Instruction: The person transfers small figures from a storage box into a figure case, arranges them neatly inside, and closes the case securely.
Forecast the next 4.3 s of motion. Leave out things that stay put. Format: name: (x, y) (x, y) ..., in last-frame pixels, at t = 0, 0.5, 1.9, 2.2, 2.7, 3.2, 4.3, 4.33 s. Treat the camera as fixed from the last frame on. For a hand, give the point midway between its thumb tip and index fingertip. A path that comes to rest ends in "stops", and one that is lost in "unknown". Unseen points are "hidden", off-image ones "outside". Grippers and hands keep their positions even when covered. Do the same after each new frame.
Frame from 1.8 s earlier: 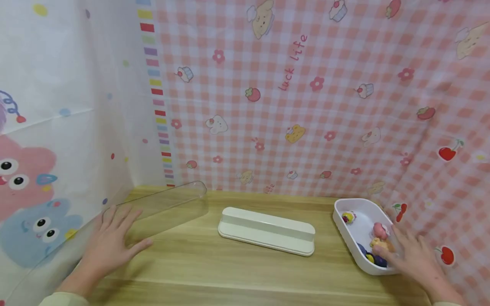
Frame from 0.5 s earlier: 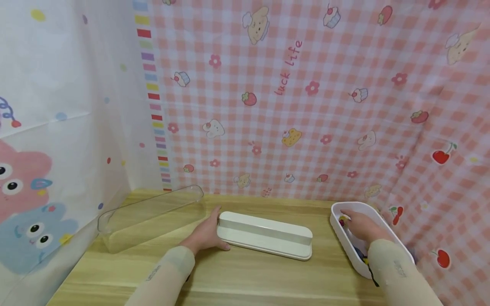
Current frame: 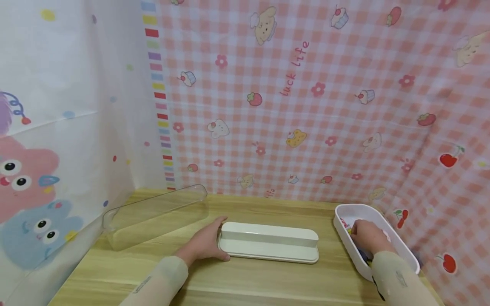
red-pink bear figure: (349, 228) hidden (338, 206) (307, 205) (271, 214) (241, 233) (232, 236) (232, 236)

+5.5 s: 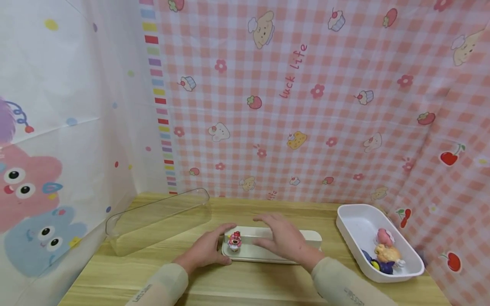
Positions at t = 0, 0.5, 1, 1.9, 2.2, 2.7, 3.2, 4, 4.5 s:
light pink and white figure: (385, 237) (384, 237) (383, 238) (375, 237) (378, 236) (377, 236) (376, 234) (342, 210) (308, 218)
right hand: (253, 226) (356, 213) (375, 233) (367, 230) (368, 229) (370, 230) (367, 227) (335, 208) (304, 215)

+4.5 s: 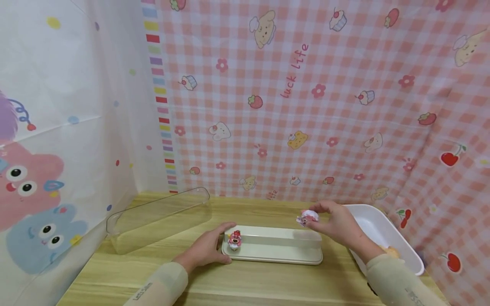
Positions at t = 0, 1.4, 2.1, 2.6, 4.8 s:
light pink and white figure: (308, 218) (255, 246) stops
orange figure with white hat: (390, 252) (390, 252) (390, 252) (390, 252) (381, 248)
right hand: (304, 214) (251, 243) (250, 238) (250, 239) (377, 243)

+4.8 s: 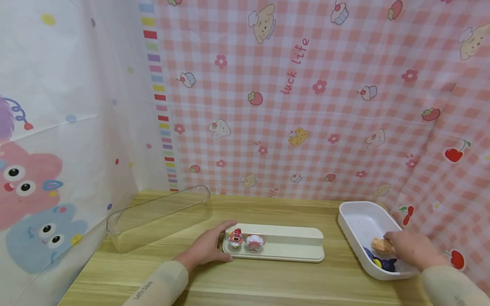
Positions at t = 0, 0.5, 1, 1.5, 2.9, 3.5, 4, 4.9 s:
orange figure with white hat: (383, 246) (375, 237) (376, 237) (376, 238) (302, 227) (278, 240) (277, 243) (275, 243)
right hand: (380, 241) (364, 224) (370, 225) (370, 226) (300, 219) (277, 232) stops

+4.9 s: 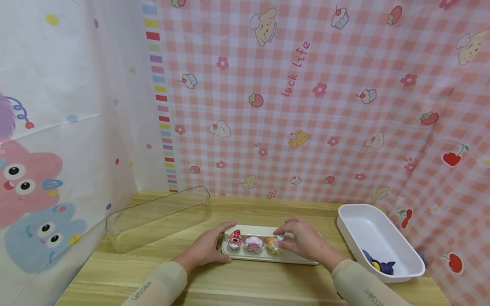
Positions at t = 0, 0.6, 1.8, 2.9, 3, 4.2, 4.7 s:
dark purple and yellow figure: (383, 267) (383, 267) (383, 267) (381, 260) (379, 258) (367, 241) (364, 244)
right hand: (274, 236) (272, 236) (367, 238) (376, 261) (375, 259) (365, 240) (358, 240)

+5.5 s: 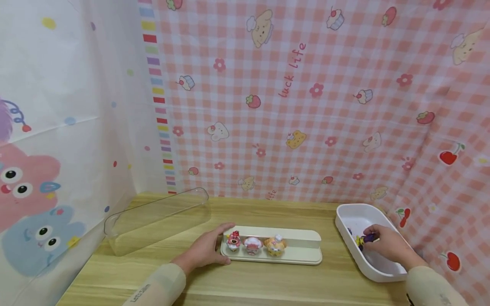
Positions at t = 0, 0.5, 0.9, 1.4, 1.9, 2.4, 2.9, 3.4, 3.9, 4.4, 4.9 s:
dark purple and yellow figure: (366, 239) (362, 235) (362, 234) (369, 224) (338, 224) (308, 238) (298, 242) (297, 244) stops
right hand: (357, 236) (353, 232) (352, 231) (362, 219) (330, 221) (303, 234) (294, 240) stops

